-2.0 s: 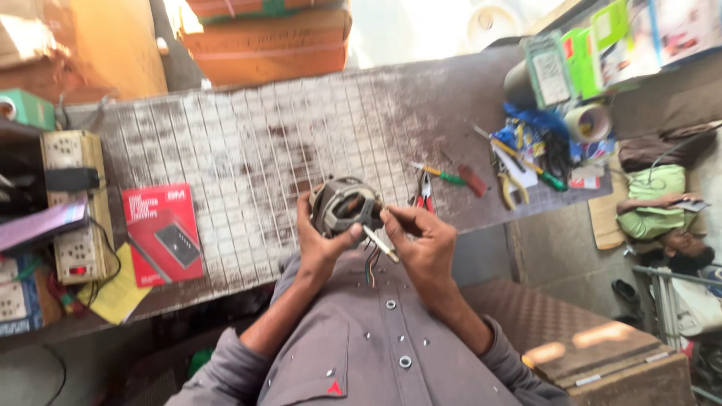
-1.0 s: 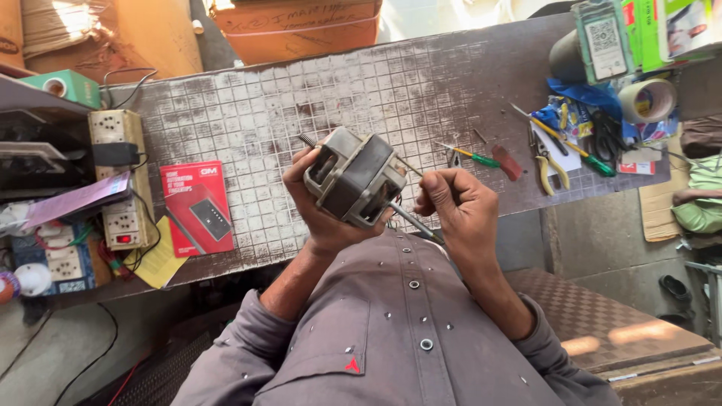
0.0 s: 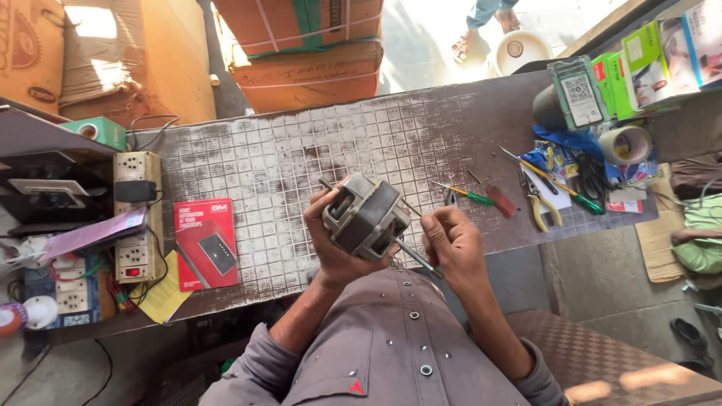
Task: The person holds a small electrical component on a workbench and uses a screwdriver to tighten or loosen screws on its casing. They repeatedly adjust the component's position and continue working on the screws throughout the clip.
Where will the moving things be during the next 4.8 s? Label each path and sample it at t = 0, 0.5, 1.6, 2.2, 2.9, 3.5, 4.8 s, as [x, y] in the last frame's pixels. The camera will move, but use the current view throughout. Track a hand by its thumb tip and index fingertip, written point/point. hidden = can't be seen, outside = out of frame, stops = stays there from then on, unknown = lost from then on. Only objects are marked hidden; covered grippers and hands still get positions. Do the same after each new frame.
right hand: [431, 217]/[425, 234] [421, 223]/[415, 237] [423, 218]/[414, 229] [423, 216]/[411, 235] [420, 220]/[411, 231] [423, 216]/[418, 236] [421, 216]/[417, 233]

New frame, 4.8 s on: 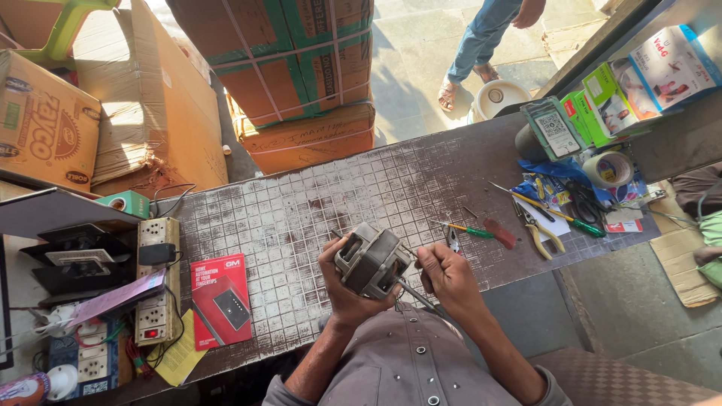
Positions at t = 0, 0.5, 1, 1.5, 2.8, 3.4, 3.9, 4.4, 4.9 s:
small metal electric motor: [373, 262] [370, 261] [373, 265] [371, 267] [379, 249] stops
left hand: [399, 286]/[346, 241] [396, 286]/[342, 241] [397, 290]/[343, 244] [401, 298]/[341, 248] [388, 251]/[369, 238] [395, 257]/[368, 227] [402, 259]/[366, 228] stops
right hand: [421, 252]/[419, 269] [418, 254]/[415, 265] [423, 254]/[420, 272] [429, 260]/[426, 276] [407, 259]/[408, 243] [403, 249]/[406, 246] [403, 254]/[406, 263] [402, 253]/[403, 257] [399, 245]/[399, 256]

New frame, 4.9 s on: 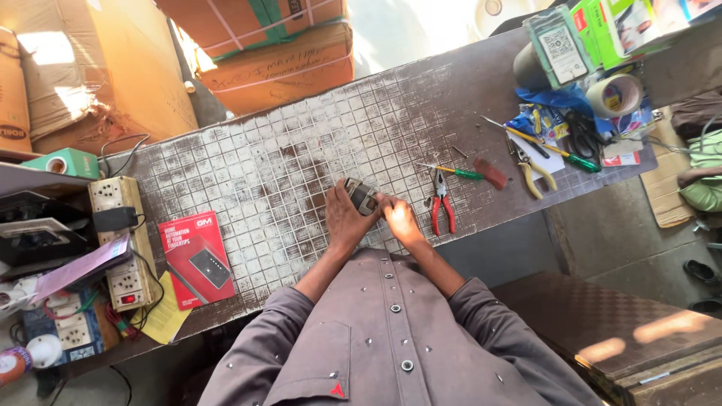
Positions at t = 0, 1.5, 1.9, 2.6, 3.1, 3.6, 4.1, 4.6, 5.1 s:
right hand: [378, 193]/[379, 204] [376, 194]/[380, 198] [377, 186]/[379, 192] [375, 182]/[380, 192] [377, 180]/[381, 189] [377, 183]/[380, 190] [378, 181]/[379, 193] [371, 185]/[375, 184] [378, 183]/[378, 195]

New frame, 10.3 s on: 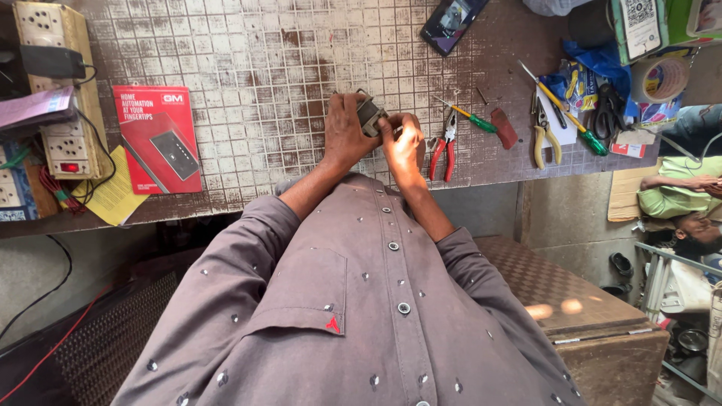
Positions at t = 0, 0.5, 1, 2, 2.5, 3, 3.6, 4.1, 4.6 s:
short green and yellow screwdriver: [470, 117] [470, 117] [470, 117] [420, 173] stops
right hand: [381, 117]/[391, 119] [385, 113]/[393, 119] [442, 110]/[446, 107] [419, 181]/[425, 171] [419, 179]/[423, 171] [420, 178]/[425, 170] [420, 175]/[428, 168] stops

